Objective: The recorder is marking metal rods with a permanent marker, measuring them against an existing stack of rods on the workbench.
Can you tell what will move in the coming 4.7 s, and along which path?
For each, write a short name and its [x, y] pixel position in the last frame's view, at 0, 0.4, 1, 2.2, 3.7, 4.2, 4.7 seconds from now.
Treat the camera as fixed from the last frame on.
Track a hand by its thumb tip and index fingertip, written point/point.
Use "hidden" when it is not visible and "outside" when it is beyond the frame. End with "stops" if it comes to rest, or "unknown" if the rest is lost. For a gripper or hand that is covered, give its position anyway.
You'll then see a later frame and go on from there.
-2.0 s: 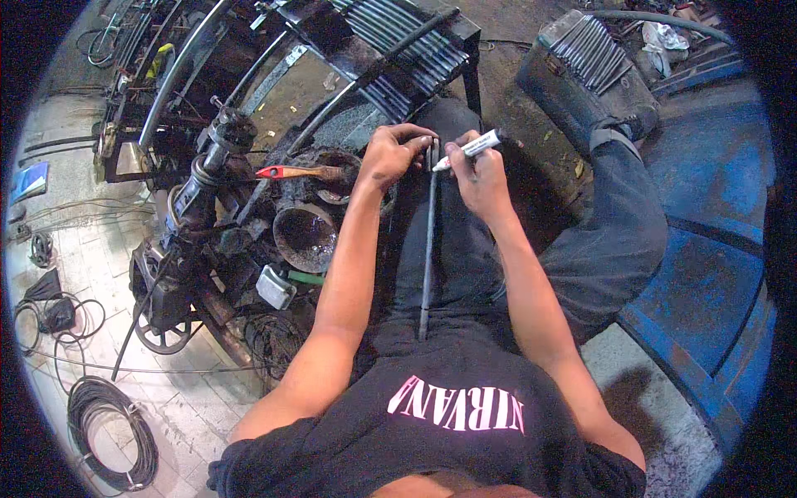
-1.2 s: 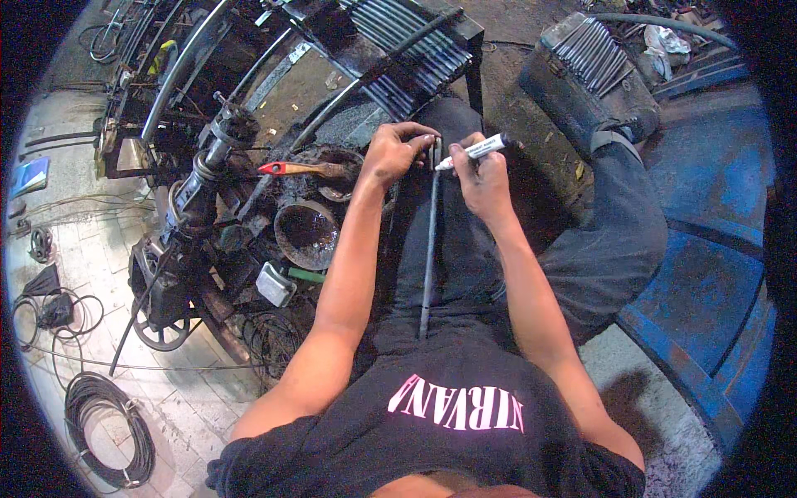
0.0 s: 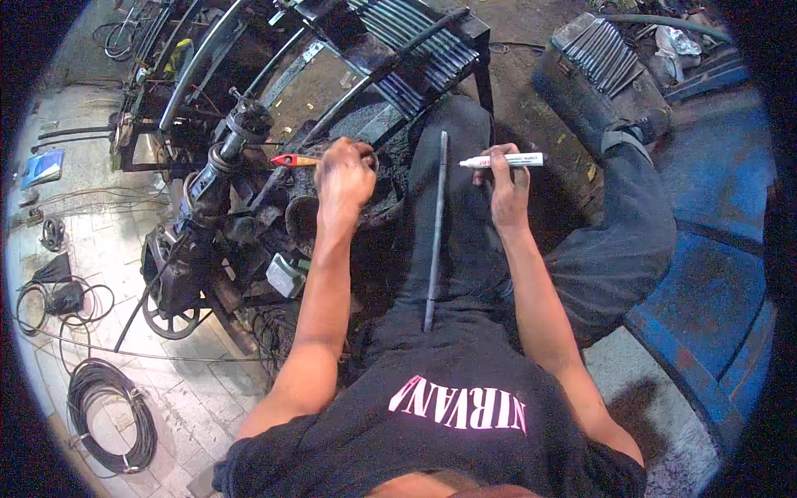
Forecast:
white permanent marker: [502, 161] [494, 168] [487, 168] [497, 170] stops
left hand: [365, 154]/[364, 148] [450, 134]/[431, 129] [447, 134]/[433, 135] [438, 120]/[436, 123] [431, 113]/[438, 115] stops
right hand: [495, 149]/[485, 158] [479, 158]/[475, 160] [471, 161]/[467, 162] [483, 159]/[474, 159] stops

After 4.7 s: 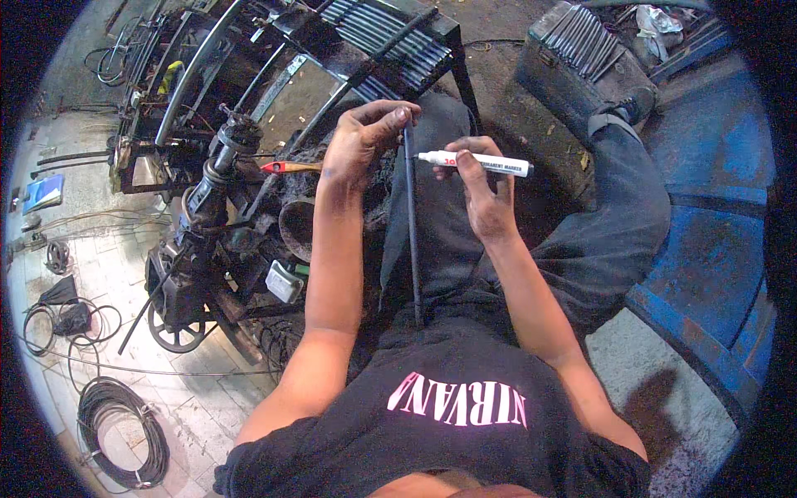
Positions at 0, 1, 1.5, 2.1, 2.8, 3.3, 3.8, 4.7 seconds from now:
white permanent marker: [476, 162] [480, 161] [506, 161] [538, 179] [555, 175] [556, 172] [549, 173] [548, 173]
long metal rod: [413, 219] [414, 219] [411, 215] [430, 126] [476, 113] [483, 107] stops
left hand: [405, 110]/[413, 111] [409, 111]/[410, 115] [394, 102]/[398, 106] [322, 65]/[327, 70] [427, 86]/[401, 67] [414, 73]/[389, 69] [411, 75]/[385, 73] [395, 87]/[381, 70]
right hand: [460, 153]/[450, 149] [466, 152]/[457, 150] [498, 146]/[480, 137] [517, 184]/[515, 158] [537, 168]/[539, 158] [537, 166]/[544, 157] [530, 163]/[536, 154] [528, 164]/[535, 156]

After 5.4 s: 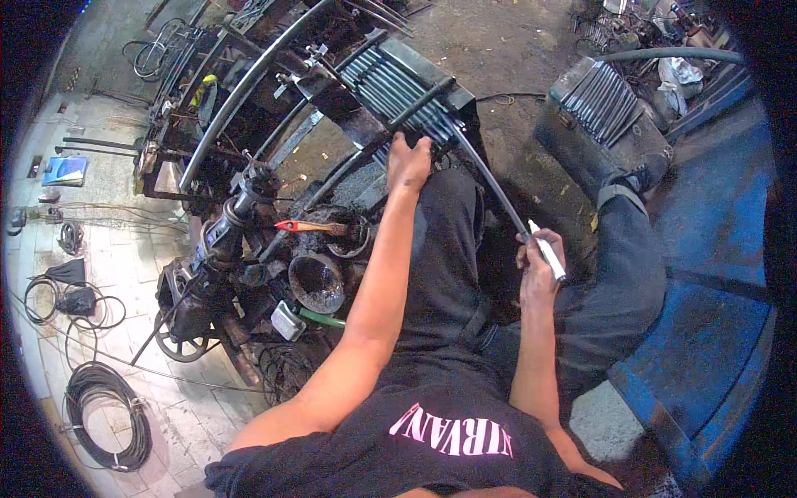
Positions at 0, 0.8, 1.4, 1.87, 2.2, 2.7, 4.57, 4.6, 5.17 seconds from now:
white permanent marker: [547, 251] [547, 251] [547, 250] [546, 250] [547, 252] [546, 251] [516, 163] [511, 155] [493, 141]
long metal rod: [493, 183] [492, 181] [494, 182] [494, 182] [494, 184] [494, 183] [457, 120] [451, 112] [420, 92]
left hand: [424, 138]/[395, 132] [426, 129]/[411, 132] [440, 156]/[413, 129] [439, 148]/[408, 129] [439, 148]/[410, 130] [441, 148]/[412, 121] [437, 143]/[411, 132] stops
right hand: [530, 240]/[537, 232] [530, 240]/[537, 232] [531, 239]/[537, 232] [530, 239]/[537, 232] [531, 239]/[537, 232] [531, 239]/[538, 232] [496, 160]/[501, 149] [491, 152]/[496, 139] [477, 135]/[487, 123]

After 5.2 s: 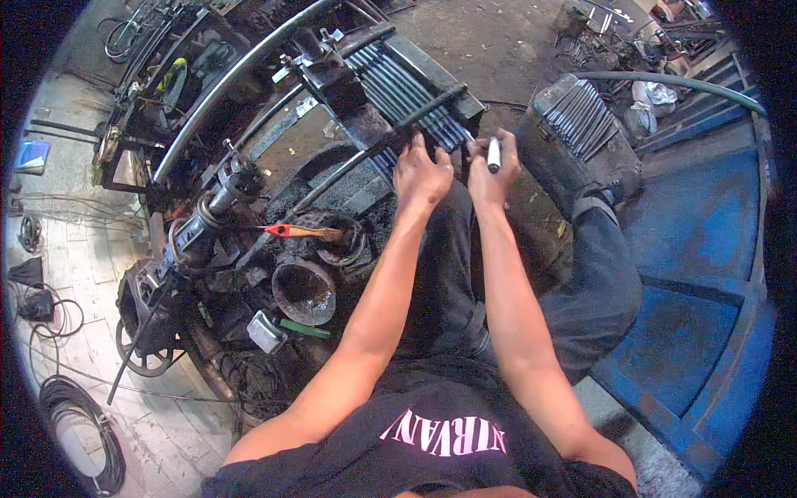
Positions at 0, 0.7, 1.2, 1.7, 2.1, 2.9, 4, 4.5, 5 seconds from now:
white permanent marker: [493, 153] [491, 147] [509, 234] [519, 235] [513, 232] [523, 220] [515, 273] [509, 284] [493, 288]
long metal rod: hidden hidden hidden hidden hidden [485, 260] [471, 297] [465, 303] [455, 306]
left hand: [441, 149]/[412, 135] [437, 148]/[409, 135] [411, 220]/[402, 207] [397, 179]/[380, 178] [402, 157]/[387, 159] [476, 355]/[471, 332] [360, 240]/[350, 224] [354, 225]/[353, 214] [459, 223]/[473, 207]
right hand: [477, 146]/[489, 135] [473, 141]/[482, 131] [496, 218]/[499, 209] [505, 222]/[506, 214] [498, 222]/[500, 213] [497, 215]/[498, 192] [488, 263]/[507, 240] [480, 274]/[500, 247] [457, 278]/[479, 257]

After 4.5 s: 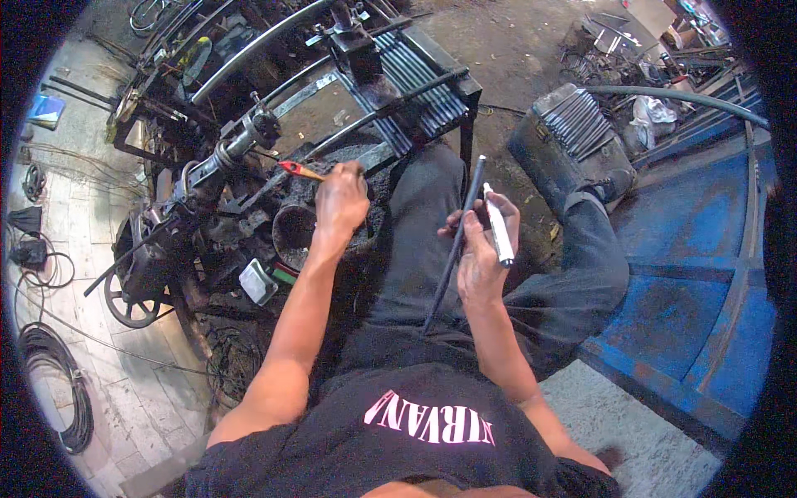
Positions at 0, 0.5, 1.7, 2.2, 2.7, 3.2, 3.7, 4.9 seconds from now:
white permanent marker: [498, 227] [484, 229] [489, 230] [491, 230] [495, 220] [483, 228] [476, 231] [475, 234]
long metal rod: [456, 243] [446, 242] [436, 240] [434, 240] [439, 239] [429, 240] [427, 242] [423, 240]
short metal gauge piece: hidden [451, 177] [437, 171] [433, 172] hidden hidden hidden hidden
left hand: [358, 178]/[358, 169] [453, 159]/[466, 149] [436, 152]/[447, 145] [432, 152]/[443, 145] [356, 150]/[362, 140] [419, 155]/[417, 149] [440, 152]/[436, 150] [425, 146]/[432, 145]
right hand: [471, 213]/[490, 193] [450, 217]/[471, 199] [472, 213]/[469, 201] [477, 214]/[473, 201] [501, 212]/[484, 193] [483, 216]/[471, 199] [457, 216]/[462, 202] [453, 219]/[458, 206]

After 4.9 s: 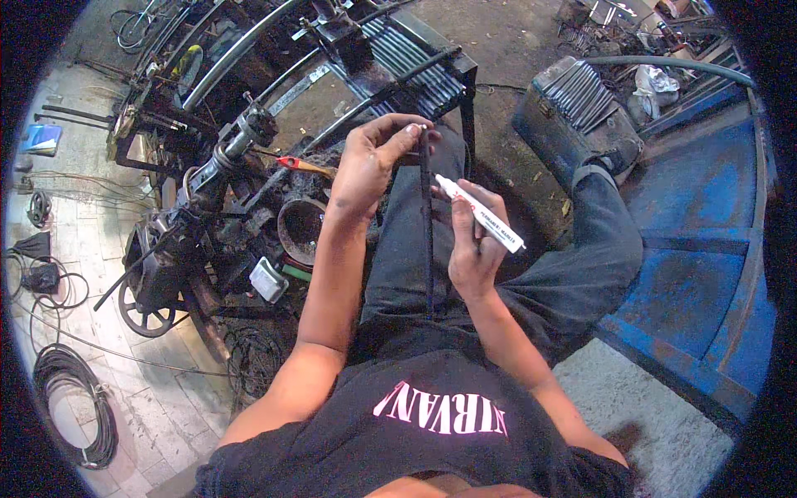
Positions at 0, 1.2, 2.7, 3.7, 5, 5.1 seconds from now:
white permanent marker: [481, 214] [470, 218] [494, 185] [485, 196] stops
long metal rod: [427, 224] [425, 225] [452, 234] [443, 220] stops
short metal gauge piece: hidden hidden hidden [402, 151] [443, 185] [443, 187]
left hand: [420, 128]/[429, 126] [419, 130]/[424, 125] [458, 211]/[460, 216] [394, 141]/[398, 126] [437, 176]/[446, 158] [434, 176]/[443, 158]
right hand: [456, 201]/[461, 187] [447, 205]/[453, 188] [465, 181]/[470, 159] [450, 189]/[466, 159] [450, 173]/[472, 157] [450, 174]/[471, 157]

